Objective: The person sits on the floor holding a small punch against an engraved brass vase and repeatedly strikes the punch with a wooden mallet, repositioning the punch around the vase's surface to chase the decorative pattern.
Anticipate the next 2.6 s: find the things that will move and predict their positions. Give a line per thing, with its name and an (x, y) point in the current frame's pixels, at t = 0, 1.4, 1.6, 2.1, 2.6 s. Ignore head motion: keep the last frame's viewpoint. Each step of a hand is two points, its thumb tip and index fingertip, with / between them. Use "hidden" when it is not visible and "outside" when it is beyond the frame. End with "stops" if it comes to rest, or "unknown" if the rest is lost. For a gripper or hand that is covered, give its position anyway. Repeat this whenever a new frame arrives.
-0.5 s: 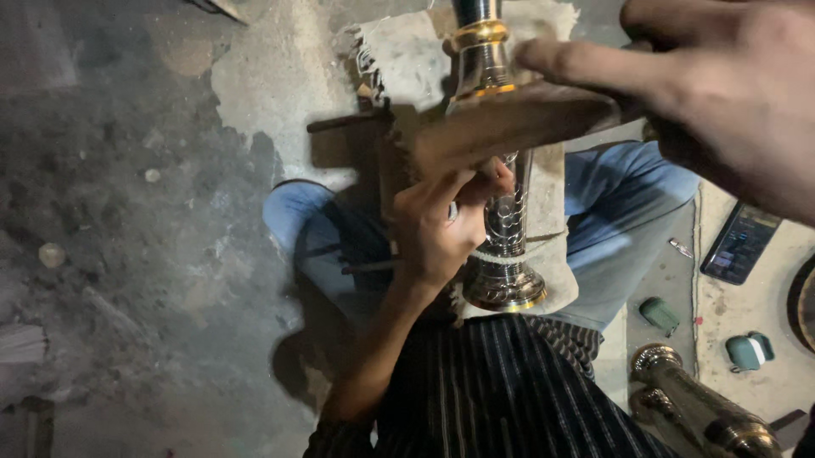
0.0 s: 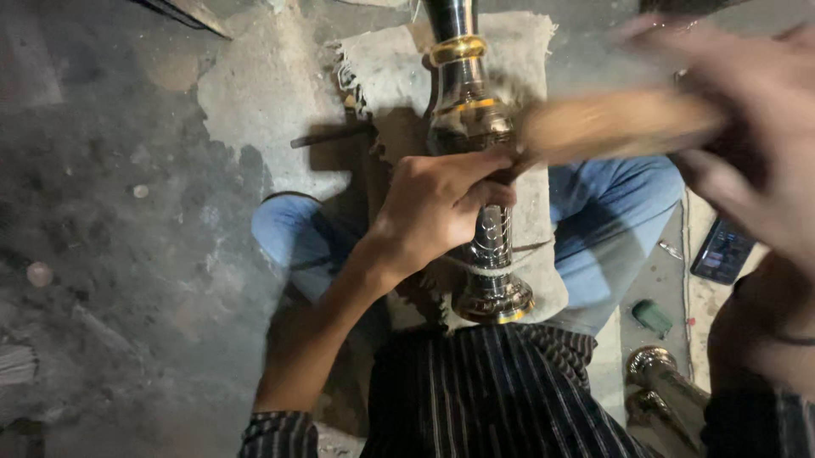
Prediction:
wooden mallet: (637, 123) (730, 228) (726, 216) (655, 172) (632, 120)
small metal punch: (512, 170) (574, 213) (574, 214) (556, 190) (535, 165)
left hand: (504, 184)/(517, 151) (530, 213)/(582, 203) (524, 204)/(573, 200) (510, 177)/(579, 168) (509, 188)/(531, 157)
right hand: (653, 145)/(623, 78) (623, 194)/(666, 181) (627, 193)/(671, 182) (639, 173)/(662, 157) (634, 158)/(634, 110)

